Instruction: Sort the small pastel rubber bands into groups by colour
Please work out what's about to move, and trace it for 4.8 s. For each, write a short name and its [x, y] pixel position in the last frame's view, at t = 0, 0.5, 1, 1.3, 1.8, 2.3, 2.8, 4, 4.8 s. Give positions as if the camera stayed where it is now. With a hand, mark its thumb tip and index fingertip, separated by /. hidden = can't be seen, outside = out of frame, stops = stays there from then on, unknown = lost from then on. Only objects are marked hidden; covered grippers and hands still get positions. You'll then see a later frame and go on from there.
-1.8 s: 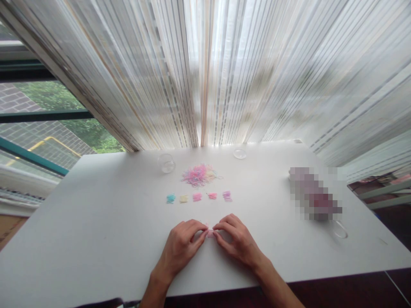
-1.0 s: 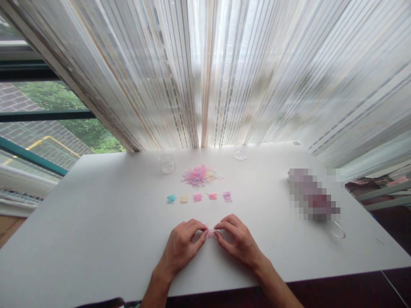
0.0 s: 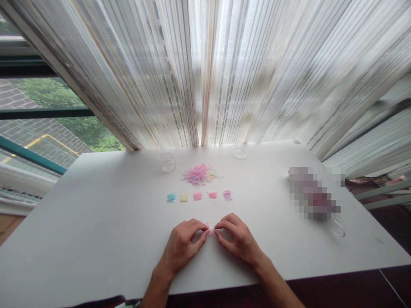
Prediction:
purple rubber band: hidden hidden hidden hidden [215, 229] [228, 213] [231, 198] hidden hidden
right hand: [218, 230]/[215, 231] [218, 230]/[215, 231] [219, 230]/[216, 230] [219, 231]/[216, 230] [219, 231]/[216, 231] [232, 213]/[230, 214] [234, 197]/[232, 199] [213, 236]/[210, 234] [212, 235]/[209, 237]

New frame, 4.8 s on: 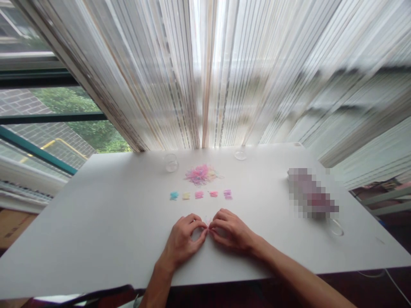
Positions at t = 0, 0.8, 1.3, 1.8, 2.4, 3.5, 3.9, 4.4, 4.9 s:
pink rubber band: hidden hidden hidden hidden [212, 221] [208, 203] [208, 202] stops
left hand: [204, 230]/[207, 230] [205, 230]/[208, 228] [203, 229]/[206, 225] [205, 228]/[208, 228] [211, 227]/[211, 219] [205, 205]/[207, 203] [203, 204]/[207, 205] [203, 206]/[207, 202] [204, 202]/[206, 200]
right hand: [212, 231]/[209, 232] [214, 229]/[211, 232] [215, 225]/[212, 230] [214, 227]/[211, 230] [217, 223]/[214, 225] [211, 201]/[208, 203] stops

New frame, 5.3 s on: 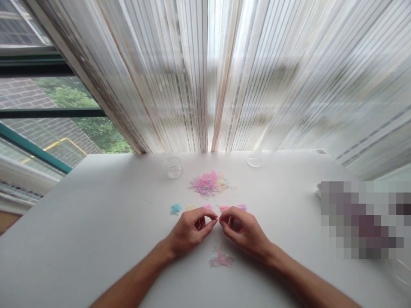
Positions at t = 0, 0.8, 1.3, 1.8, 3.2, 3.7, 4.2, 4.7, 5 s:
pink rubber band: [218, 220] [229, 210] [227, 211] [227, 210] hidden hidden hidden hidden hidden
left hand: [214, 222]/[217, 220] [214, 226]/[218, 225] [215, 226]/[218, 227] [214, 227]/[218, 228] [209, 272]/[214, 264] [209, 262]/[216, 265] [210, 257]/[216, 261] [212, 256]/[215, 258] [212, 256]/[216, 258]
right hand: [223, 221]/[221, 223] [233, 212]/[229, 214] [231, 212]/[227, 214] [232, 212]/[227, 214] [240, 262]/[238, 262] [228, 268]/[229, 261] [227, 262]/[223, 257] stops

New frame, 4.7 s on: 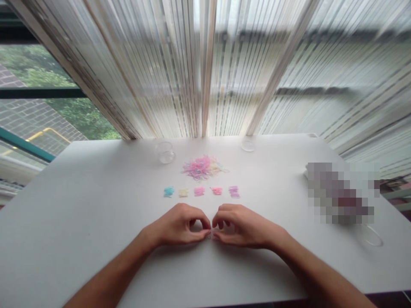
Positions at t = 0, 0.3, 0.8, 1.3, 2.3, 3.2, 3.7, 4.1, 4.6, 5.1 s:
purple rubber band: hidden hidden [212, 227] [213, 219] [213, 212] [223, 196] [225, 193] [230, 196] hidden hidden
pink rubber band: hidden hidden hidden hidden hidden hidden hidden [223, 196] [216, 206] [219, 201]
left hand: [205, 232]/[208, 234] [205, 232]/[209, 233] [207, 229]/[210, 231] [204, 222]/[208, 221] [201, 215]/[208, 214] [206, 218]/[209, 213] [207, 223]/[211, 218] [207, 224]/[210, 220] [209, 212]/[210, 209] [205, 208]/[208, 209]
right hand: [217, 236]/[216, 233] [217, 235]/[216, 234] [215, 233]/[215, 231] [219, 221]/[218, 223] [218, 215]/[217, 216] [227, 197]/[225, 199] [226, 193]/[224, 195] [226, 196]/[223, 199] [221, 205]/[219, 210] [223, 201]/[221, 205]

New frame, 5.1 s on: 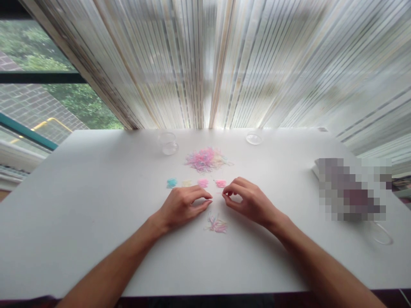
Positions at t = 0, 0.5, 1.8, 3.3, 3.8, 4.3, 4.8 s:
pink rubber band: [223, 194] [224, 185] hidden hidden hidden hidden hidden
left hand: [208, 201]/[211, 201] [208, 207]/[212, 208] [205, 218]/[212, 217] [206, 224]/[208, 225] [206, 223]/[208, 226] [208, 219]/[210, 220] [208, 218]/[210, 220]
right hand: [227, 194]/[225, 198] [228, 185]/[228, 189] [219, 227]/[220, 227] [223, 217]/[218, 220] [220, 231]/[218, 227] [221, 219]/[219, 220] [220, 219]/[217, 218]

